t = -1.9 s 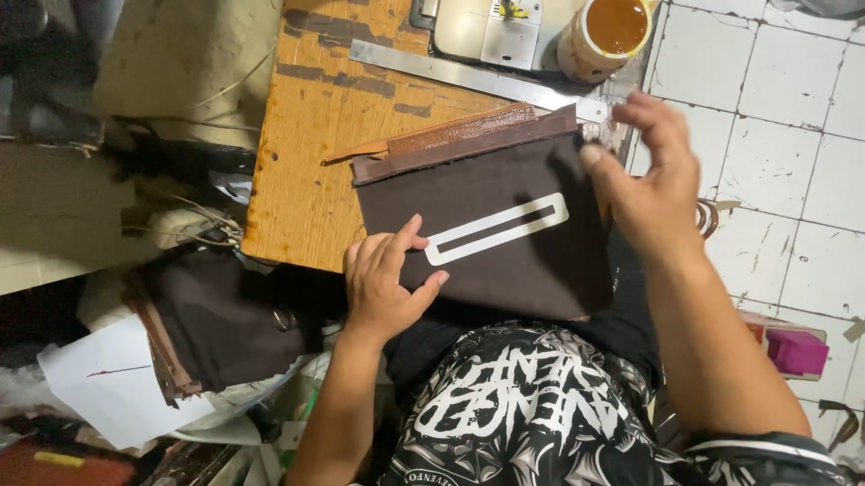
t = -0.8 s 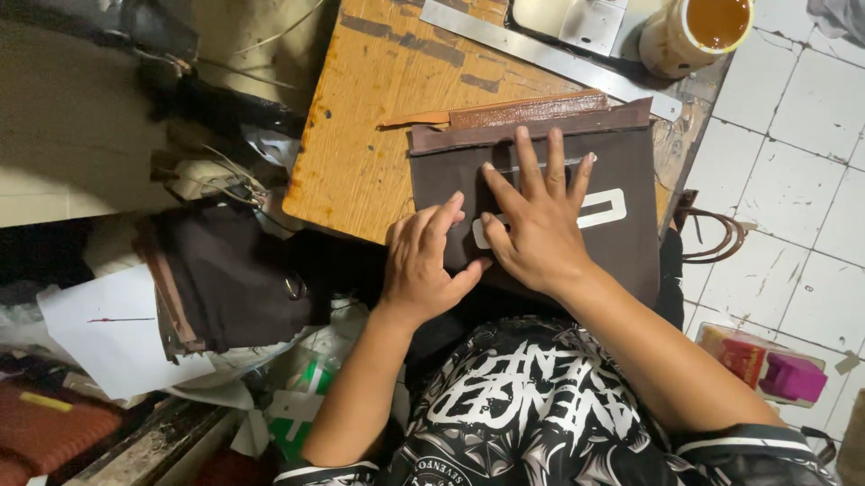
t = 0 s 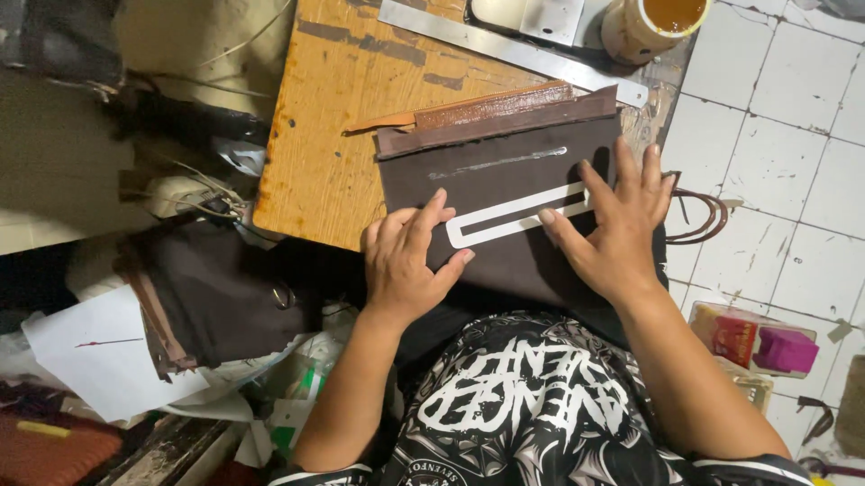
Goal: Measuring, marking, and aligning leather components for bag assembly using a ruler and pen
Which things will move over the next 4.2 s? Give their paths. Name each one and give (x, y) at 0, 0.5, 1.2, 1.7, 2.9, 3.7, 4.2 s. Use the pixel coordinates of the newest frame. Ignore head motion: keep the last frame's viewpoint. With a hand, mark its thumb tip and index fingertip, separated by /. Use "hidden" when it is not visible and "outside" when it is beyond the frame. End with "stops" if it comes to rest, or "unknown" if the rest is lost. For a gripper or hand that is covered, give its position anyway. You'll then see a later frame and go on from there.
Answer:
white slotted rectangular strip: (519, 216) (519, 216) (523, 219) (533, 220) (515, 178) (505, 170) (504, 168)
left hand: (469, 254)/(440, 193) (465, 252)/(441, 194) (461, 249)/(439, 201) (477, 253)/(425, 198) (434, 196)/(430, 202) (426, 184)/(424, 192) (424, 182)/(423, 190)
right hand: (541, 218)/(579, 169) (467, 244)/(500, 181) (475, 250)/(462, 210) (517, 224)/(513, 191) (583, 173)/(615, 125) (575, 167)/(606, 119) (573, 164)/(605, 118)

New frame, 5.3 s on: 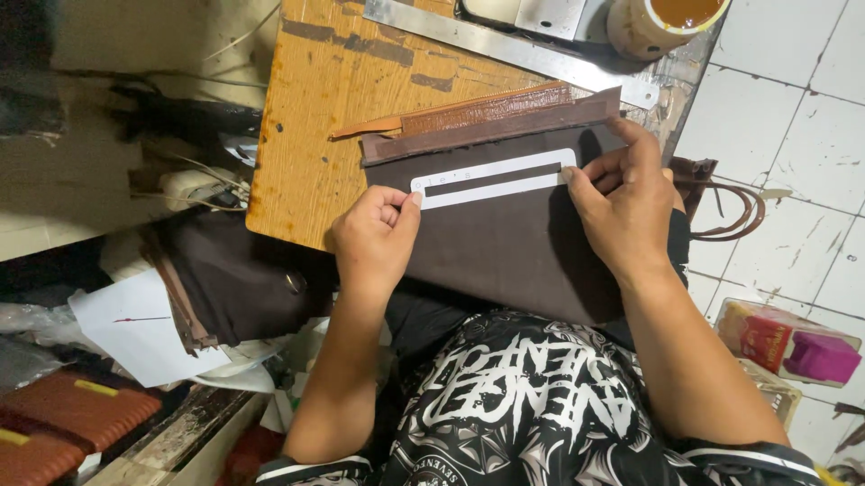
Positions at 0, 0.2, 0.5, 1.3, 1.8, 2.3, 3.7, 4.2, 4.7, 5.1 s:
left hand: (408, 196)/(404, 201) (397, 205)/(388, 202) (354, 234)/(351, 246) (450, 265)/(424, 209) (454, 266)/(428, 208) (455, 267)/(427, 209) (456, 267)/(424, 209) (549, 247)/(525, 164) (538, 216)/(514, 147) (545, 223)/(521, 146)
right hand: (569, 177)/(611, 125) (605, 183)/(653, 137) (641, 212)/(682, 188) (568, 222)/(579, 202) (565, 223)/(569, 200) stops

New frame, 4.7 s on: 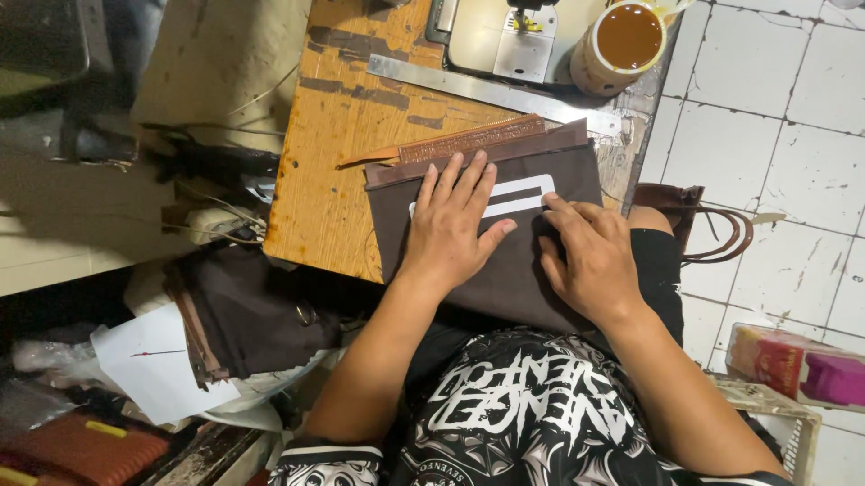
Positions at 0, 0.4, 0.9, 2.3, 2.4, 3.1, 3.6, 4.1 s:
left hand: (517, 228)/(492, 168) (524, 233)/(498, 167) (523, 228)/(505, 170) (499, 277)/(485, 195) (493, 282)/(471, 196) (482, 287)/(441, 202) (522, 294)/(474, 205) (471, 289)/(419, 211)
right hand: (543, 238)/(546, 212) (543, 238)/(545, 211) (544, 238)/(546, 213) (473, 281)/(508, 188) (478, 274)/(516, 186) (463, 275)/(492, 192) (508, 250)/(547, 181) (505, 253)/(558, 181)

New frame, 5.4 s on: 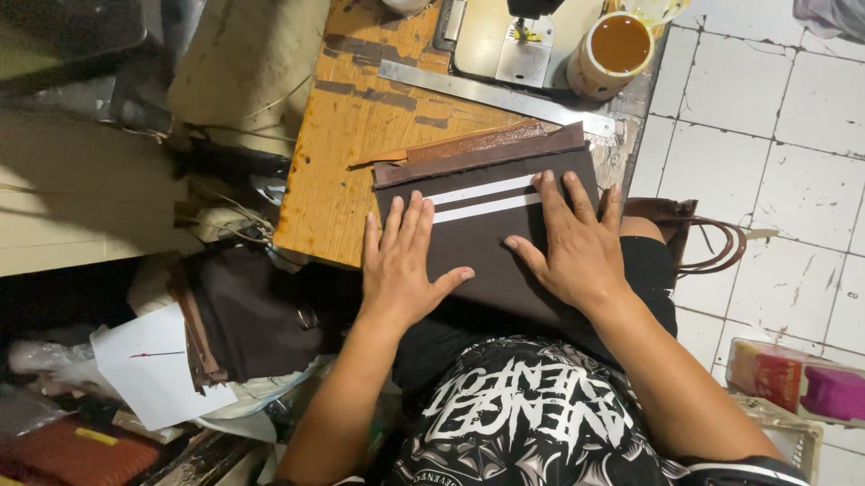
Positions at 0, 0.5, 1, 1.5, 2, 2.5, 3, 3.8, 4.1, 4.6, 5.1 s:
white slotted rectangular strip: (480, 198) (480, 198) (480, 198) (480, 198) (483, 205) (429, 213) (402, 216) (734, 384) (830, 382) (838, 482) outside
dark brown bag panel with leather trim: (488, 220) (488, 220) (488, 220) (488, 220) (495, 225) (464, 221) (444, 222) (762, 330) (774, 333) (798, 459) (838, 474)
left hand: (475, 276)/(430, 203) (489, 271)/(447, 198) (481, 280)/(440, 206) (443, 243)/(416, 210) (450, 189)/(441, 139) (396, 207)/(383, 180) (373, 225)/(363, 194) (564, 300)/(558, 286) (573, 270)/(545, 256) (545, 296)/(550, 265) (552, 345)/(560, 290)
right hand: (510, 241)/(544, 177) (493, 237)/(515, 179) (504, 246)/(541, 179) (557, 240)/(614, 182) (624, 263)/(692, 225) (642, 259)/(694, 223) (598, 254)/(645, 217) (709, 354)/(730, 338) outside outside outside

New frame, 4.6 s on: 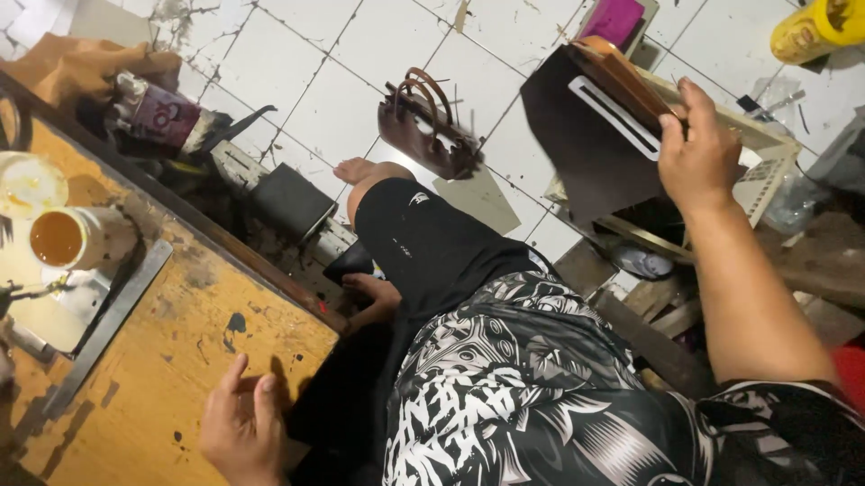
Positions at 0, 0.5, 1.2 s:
white slotted rectangular strip: (616, 119) (639, 97) (638, 157)
dark brown bag panel with leather trim: (599, 132) (628, 99) (619, 158)
left hand: (266, 376)/(240, 358) (334, 373)/(273, 354) (334, 365)/(270, 348)
right hand: (669, 116)/(686, 82) (693, 109)/(717, 73) (681, 164)/(699, 155)

